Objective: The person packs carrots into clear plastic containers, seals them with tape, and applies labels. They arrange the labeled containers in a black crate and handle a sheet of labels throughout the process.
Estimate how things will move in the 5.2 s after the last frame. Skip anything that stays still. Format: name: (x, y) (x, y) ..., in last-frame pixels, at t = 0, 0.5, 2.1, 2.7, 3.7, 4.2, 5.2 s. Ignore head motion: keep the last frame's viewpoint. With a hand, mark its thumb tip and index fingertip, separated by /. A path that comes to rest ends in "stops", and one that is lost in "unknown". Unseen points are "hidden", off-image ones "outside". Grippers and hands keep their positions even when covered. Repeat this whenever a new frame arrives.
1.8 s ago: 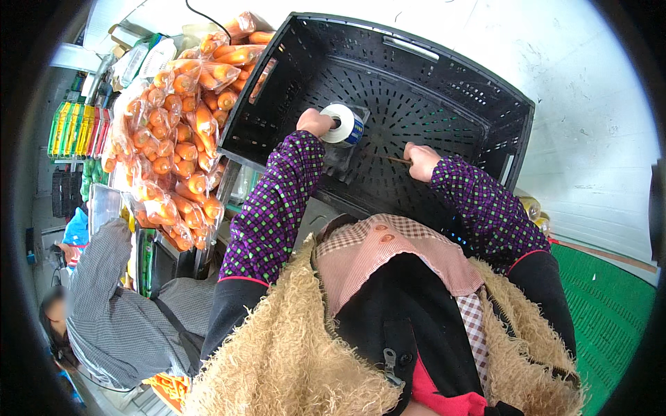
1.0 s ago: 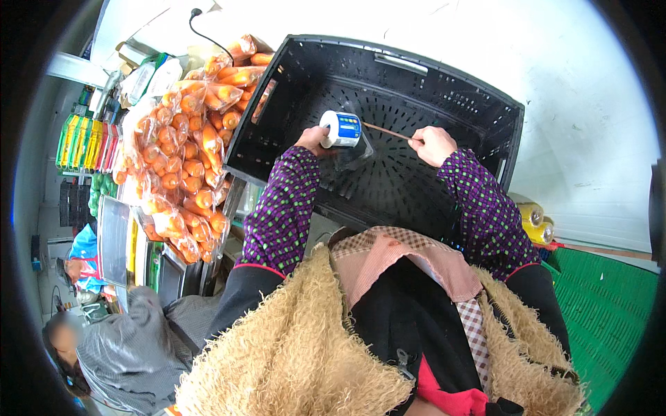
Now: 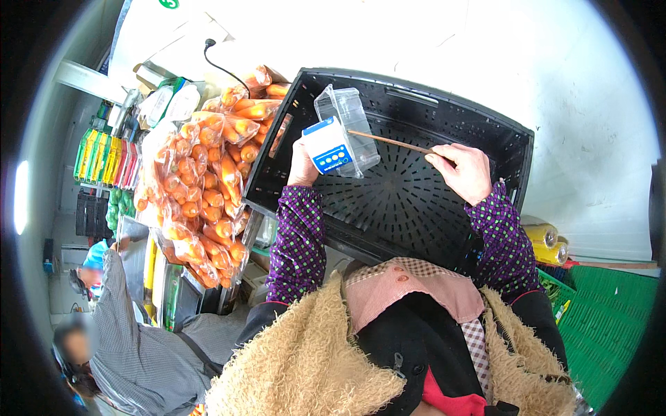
roll of blue and white labels: (327, 146) (345, 153) (321, 145) (369, 154) (373, 144) (374, 141) (390, 138)
clear plastic tray: (350, 130) (359, 144) (374, 148) (389, 142) (384, 129) (384, 128) (386, 142)
thin wooden stick: (393, 141) (399, 156) (384, 155) (406, 163) (403, 158) (404, 155) (394, 164)
left hand: (314, 132)/(327, 125) (335, 150)/(344, 131) (304, 127)/(332, 118) (336, 132)/(363, 125) (343, 133)/(349, 121) (345, 134)/(350, 121) (351, 137)/(359, 129)
right hand: (430, 156)/(435, 151) (424, 166)/(428, 159) (421, 170)/(422, 162) (419, 172)/(419, 167) (412, 172)/(407, 172) (413, 167)/(408, 171) (428, 137)/(436, 124)

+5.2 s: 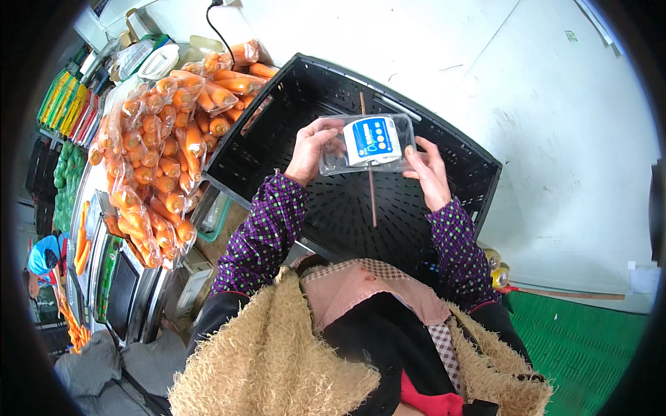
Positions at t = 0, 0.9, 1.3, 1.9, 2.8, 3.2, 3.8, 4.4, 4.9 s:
roll of blue and white labels: (371, 140) (359, 155) (379, 141) (312, 260) (305, 305) (291, 330) (227, 353) (210, 359) (215, 351)
clear plastic tray: (366, 144) (366, 157) (375, 142) (298, 232) (297, 277) (279, 310) (215, 337) (200, 345) (205, 338)
thin wooden stick: (369, 166) (361, 182) (360, 161) (340, 230) (271, 313) (260, 341) (204, 357) (193, 363) (199, 356)
left hand: (334, 131)/(343, 125) (333, 123)/(342, 125) (337, 136)/(343, 128) (288, 228)/(283, 213) (295, 281)/(288, 260) (274, 309)/(273, 293) (215, 333)/(220, 320) (195, 341)/(201, 331) (198, 335)/(205, 322)
right hand: (409, 148)/(416, 138) (405, 156)/(396, 155) (408, 157)/(395, 154) (345, 262)/(385, 171) (313, 329)/(309, 295) (305, 349)/(288, 314) (233, 372)/(222, 347) (218, 375)/(205, 348) (232, 377)/(225, 357)

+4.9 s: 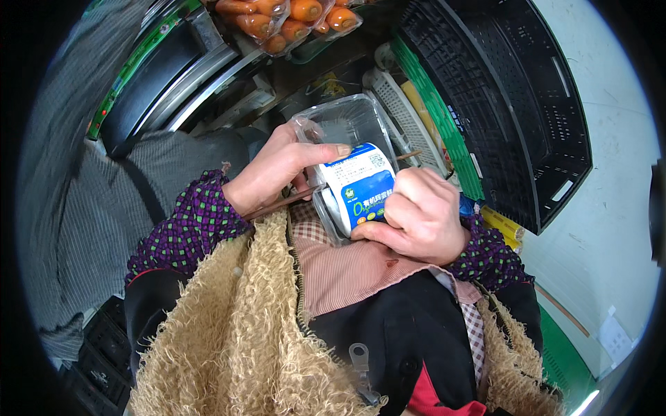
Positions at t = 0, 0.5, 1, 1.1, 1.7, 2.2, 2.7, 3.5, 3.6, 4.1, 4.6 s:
roll of blue and white labels: (358, 186) (364, 184) (368, 172) (367, 173) (364, 168) (362, 179) (382, 165) (380, 169) (379, 164) (360, 138) (336, 127)
clear plastic tray: (348, 159) (357, 155) (358, 142) (358, 143) (353, 141) (352, 145) (362, 142) (359, 149) (358, 145) (332, 141) (331, 139)
thin wooden stick: (310, 191) (311, 189) (309, 179) (310, 179) (305, 178) (308, 181) (337, 165) (418, 146) (418, 143) (297, 162) (303, 155)
left hand: (344, 151)/(338, 139) (352, 143)/(346, 128) (349, 134)/(338, 120) (354, 135)/(344, 119) (344, 129)/(330, 116) (345, 136)/(333, 123) (352, 124)/(343, 128) (332, 137)/(338, 133) (332, 134)/(340, 133) (318, 124)/(335, 131) (310, 132)/(313, 133)
right hand: (365, 237)/(392, 196) (364, 223)/(397, 179) (372, 209)/(406, 161) (369, 212)/(404, 175) (396, 171)/(404, 158) (392, 243)/(401, 232) (397, 207)/(426, 195) (393, 214)/(426, 154) (397, 203)/(417, 167) (413, 257)/(422, 248) (385, 220)/(389, 213)

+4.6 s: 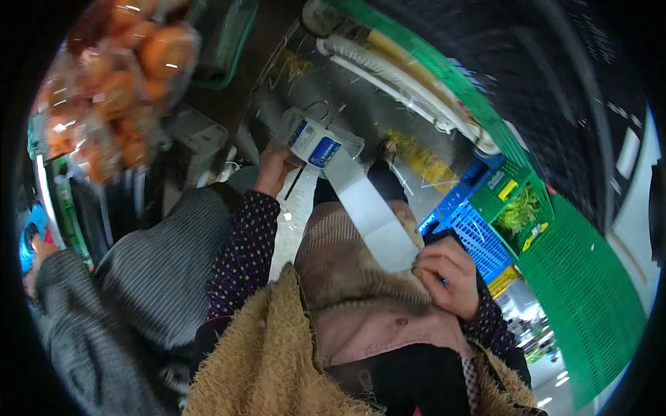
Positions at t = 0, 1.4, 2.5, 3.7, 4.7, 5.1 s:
roll of blue and white labels: (314, 144) (331, 121) (484, 55) (264, 73) hidden hidden
left hand: (292, 147)/(296, 143) (339, 172)/(310, 152) outside/(459, 11) (250, 43)/(252, 56) unknown
right hand: (419, 272)/(422, 265) (381, 219)/(382, 216) unknown

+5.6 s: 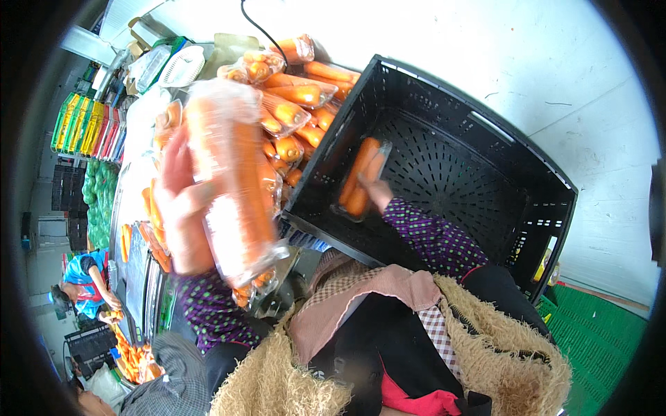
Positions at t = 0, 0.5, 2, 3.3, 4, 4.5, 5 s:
wrapped pack of carrots: (231, 182) (408, 197) (395, 189) stops
wrapped pack of carrots: hidden hidden (207, 227) (183, 249) (203, 266) (329, 228) (459, 185)
wrapped pack of carrots: hidden hidden (173, 205) (183, 215) (176, 261) (157, 276) (457, 216)
wrapped pack of carrots: hidden hidden hidden hidden (153, 243) (167, 237) (395, 247)
wrapped pack of carrots: hidden hidden (149, 179) (147, 201) (139, 217) (213, 204) (487, 261)
left hand: (209, 181)/(192, 123) (408, 225)/(407, 178) (166, 214)/(176, 224) (171, 244)/(174, 229) (167, 273)/(176, 250) (134, 272)/(148, 225) (461, 194)/(467, 195)
right hand: (358, 175)/(361, 184) (417, 176)/(406, 178) (147, 165)/(163, 155) (154, 215)/(157, 180) (130, 233)/(135, 200) (177, 275)/(174, 116) (499, 229)/(501, 204)

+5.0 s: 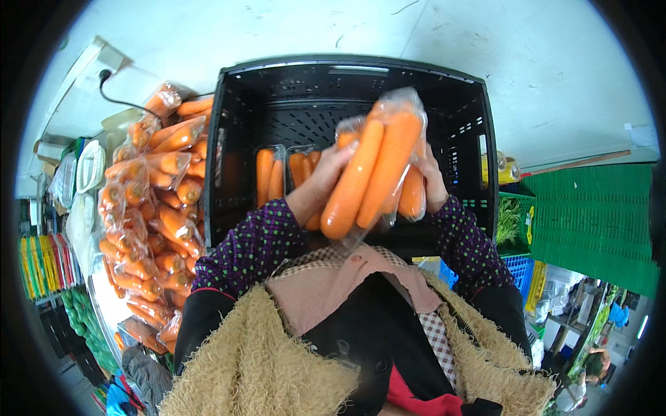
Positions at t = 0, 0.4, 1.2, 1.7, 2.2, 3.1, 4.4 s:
wrapped pack of carrots: (350, 137) (349, 173) (338, 183) stops
wrapped pack of carrots: (373, 168) (383, 189) (370, 178) (290, 131) (292, 134) (302, 127) (238, 182)
wrapped pack of carrots: hidden (374, 137) (377, 135) (377, 135) (394, 194) (377, 183) (377, 183)
wrapped pack of carrots: (309, 227) (391, 196) (384, 199) (374, 173) (416, 120) (398, 129) (398, 129)
wrapped pack of carrots: (412, 187) (419, 187) (424, 162) (424, 162) (424, 162) (419, 184) (335, 225)
left hand: (357, 144)/(368, 143) (341, 154)/(346, 162) (361, 201)/(356, 154) (330, 129)/(330, 111) (392, 166)/(393, 152) (285, 148)/(288, 111) (270, 279)/(276, 278)
right hand: (415, 154)/(408, 132) (433, 171)/(422, 171) (394, 168)/(403, 162) (373, 166)/(386, 157) (462, 113)/(456, 111) (409, 163)/(429, 143) (259, 260)/(239, 237)

